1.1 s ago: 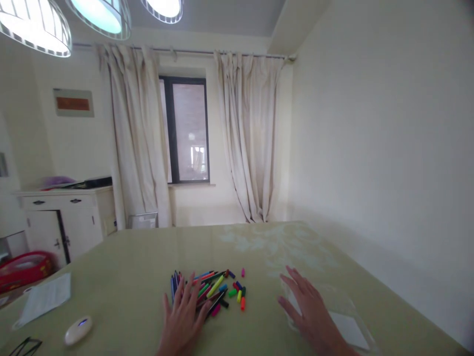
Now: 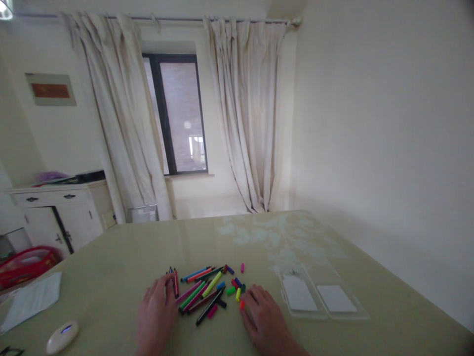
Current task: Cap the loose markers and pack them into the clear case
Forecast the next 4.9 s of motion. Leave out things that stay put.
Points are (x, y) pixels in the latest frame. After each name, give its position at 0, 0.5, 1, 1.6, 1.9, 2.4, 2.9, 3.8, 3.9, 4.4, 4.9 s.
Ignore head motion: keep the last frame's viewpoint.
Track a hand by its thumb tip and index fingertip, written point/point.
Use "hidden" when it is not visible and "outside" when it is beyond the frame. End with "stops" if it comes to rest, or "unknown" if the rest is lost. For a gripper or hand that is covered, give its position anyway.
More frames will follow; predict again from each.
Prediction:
orange marker: (201, 274) (201, 274) (199, 277) (213, 275) (220, 284) (230, 294) (230, 292) (233, 299) (233, 298) (235, 300) (234, 296)
orange cap: (241, 307) (241, 307) (243, 315) (243, 314) (252, 297) (258, 285) (256, 289) (255, 303) (255, 303) (256, 306) (257, 307)
left hand: (170, 285)/(175, 280) (189, 280)/(196, 277) (187, 281)/(192, 283) (205, 282)/(207, 282) (215, 298)/(218, 289) (221, 303)/(222, 298) (220, 303)/(223, 298) (225, 309)/(227, 309) (225, 310)/(228, 311) (230, 315)/(232, 318) (227, 314)/(228, 317)
right hand: (245, 312)/(238, 305) (244, 317)/(234, 310) (245, 318)/(237, 318) (243, 313)/(238, 315) (251, 296)/(249, 300) (259, 290)/(258, 287) (259, 294)/(257, 291) (254, 309)/(253, 308) (254, 308)/(253, 308) (255, 310)/(256, 312) (255, 311)/(255, 314)

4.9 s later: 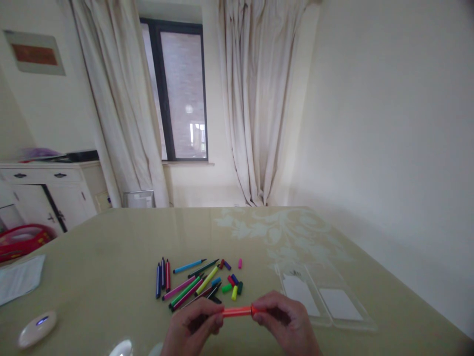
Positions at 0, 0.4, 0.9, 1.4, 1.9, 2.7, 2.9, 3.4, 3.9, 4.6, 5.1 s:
orange marker: (236, 311) (230, 311) (273, 327) (254, 341) (254, 349) stops
orange cap: (256, 311) (254, 310) (271, 279) (258, 298) (259, 300) (259, 306) stops
black marker: (213, 293) (213, 293) (213, 293) (213, 293) (205, 301) (223, 307) (231, 308) (234, 305) (234, 306) (238, 311) (237, 312)
black cap: (216, 300) (216, 300) (216, 300) (216, 300) (218, 301) (257, 305) (265, 301) (271, 298) (267, 297) (263, 307) (262, 307)
left hand: (223, 314)/(222, 314) (217, 312)/(217, 305) (222, 310)/(224, 311) (205, 301)/(208, 301) (208, 300)/(209, 300) (215, 301)/(217, 300) (220, 306)/(223, 307) (221, 310)/(221, 300) (223, 313)/(222, 303) (225, 319)/(226, 315) (228, 320)/(227, 310)
right hand: (253, 313)/(252, 313) (251, 318)/(250, 309) (269, 278)/(263, 276) (255, 297)/(254, 296) (224, 308)/(220, 300) (259, 304)/(259, 301) (266, 303)/(267, 301) (273, 300)/(274, 296) (270, 303)/(269, 290) (260, 312)/(258, 302) (262, 313)/(260, 303)

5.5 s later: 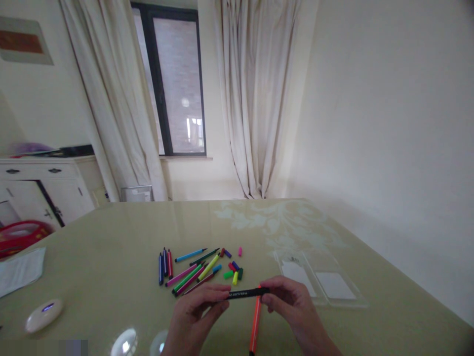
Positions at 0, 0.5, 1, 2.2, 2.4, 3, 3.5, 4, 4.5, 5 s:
black marker: (241, 294) (241, 296) (243, 302) (239, 331) (235, 330) (219, 297) stops
black cap: (264, 291) (265, 292) (266, 297) (260, 300) (255, 302) (231, 284) stops
maroon marker: (199, 284) (199, 284) (199, 284) (199, 284) (199, 284) (191, 279) (186, 278) (186, 283) (213, 294) (245, 283)
maroon cap: (222, 252) (222, 252) (222, 252) (222, 252) (222, 252) hidden hidden hidden (263, 299) (264, 293)
left hand: (228, 302)/(229, 299) (231, 306)/(229, 298) (232, 309)/(230, 304) (195, 279)/(199, 277) (197, 280)/(199, 284) (198, 276)/(199, 278) (199, 273)/(201, 273) (199, 272)/(202, 272) (218, 286)/(219, 280) (225, 305)/(228, 299)
right hand: (261, 296)/(259, 288) (262, 300)/(260, 292) (261, 304)/(260, 299) (253, 302)/(256, 310) (251, 304)/(251, 304) (227, 253)/(224, 254) (222, 257)/(221, 253) (232, 257)/(227, 258) (263, 297)/(262, 300) (268, 299)/(265, 292)

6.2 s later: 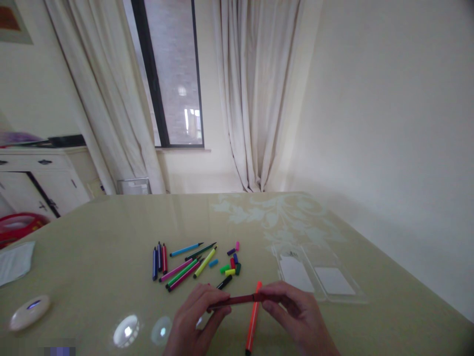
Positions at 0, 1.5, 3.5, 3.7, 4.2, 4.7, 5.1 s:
maroon marker: (236, 301) (245, 315) (236, 328) (232, 329) (230, 335) (230, 332) (228, 325)
maroon cap: (260, 297) (262, 312) (255, 322) (256, 321) (256, 325) (254, 324) (257, 299)
left hand: (229, 308)/(229, 298) (236, 320)/(237, 315) unknown
right hand: (263, 302)/(259, 293) (267, 314)/(264, 312) (251, 330)/(248, 320) (253, 328)/(251, 318) (253, 333)/(250, 325) (250, 333)/(251, 327) (252, 302)/(248, 294)

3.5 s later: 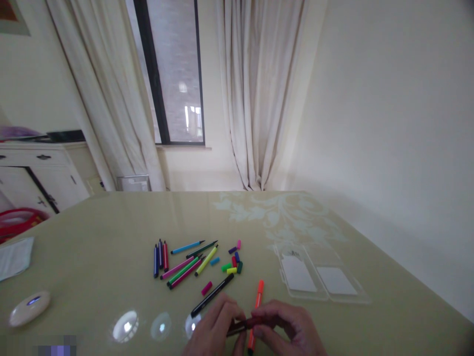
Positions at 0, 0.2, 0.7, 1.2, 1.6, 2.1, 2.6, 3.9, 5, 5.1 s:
maroon marker: (238, 326) (234, 328) (232, 334) (232, 331) (230, 324) stops
maroon cap: (257, 320) (258, 320) (258, 324) (256, 323) (258, 298) (253, 299) (249, 300) stops
bright green marker: (184, 271) (184, 271) (184, 271) (184, 271) (184, 271) (184, 271) (180, 267) (233, 291) stops
bright green cap: (227, 267) (227, 267) (227, 267) (227, 267) (227, 267) (227, 267) (222, 260) (270, 277) stops
right hand: (253, 329)/(250, 318) (255, 327)/(253, 317) (255, 332)/(252, 323) (253, 332)/(253, 325) (254, 300)/(249, 292) (233, 267)/(225, 265) (227, 259)/(221, 258) (270, 282)/(270, 271) (272, 279)/(274, 275) (271, 281)/(274, 276)

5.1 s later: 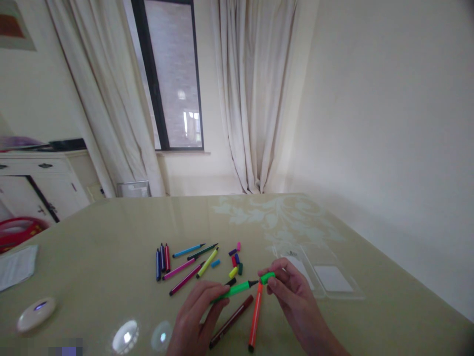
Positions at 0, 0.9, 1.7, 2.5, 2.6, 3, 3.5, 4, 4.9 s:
bright green marker: (236, 290) (238, 294) (240, 296) (225, 312) (223, 313) (226, 317) stops
bright green cap: (268, 278) (259, 291) (260, 294) (244, 299) stops
dark green marker: (202, 251) (202, 251) (202, 251) (202, 251) (202, 251) (202, 251) (197, 261) (217, 272) (239, 290)
dark green cap: (240, 268) (240, 268) (240, 268) (240, 268) (240, 268) (241, 268) (256, 283) (261, 283) (260, 289)
left hand: (224, 300)/(229, 293) (226, 301)/(233, 293) (228, 304)/(233, 299) (180, 267)/(185, 269) (174, 263)/(179, 262) (186, 263)/(195, 256) (182, 264)/(189, 263) (203, 273)/(206, 269) (223, 295)/(226, 289)
right hand: (269, 279)/(272, 275) (259, 293)/(255, 288) (258, 298)/(256, 292) (253, 297)/(245, 301) (251, 289)/(241, 292) (244, 271)/(239, 270) (257, 285)/(251, 278) (259, 284)/(253, 280) (257, 292)/(254, 285)

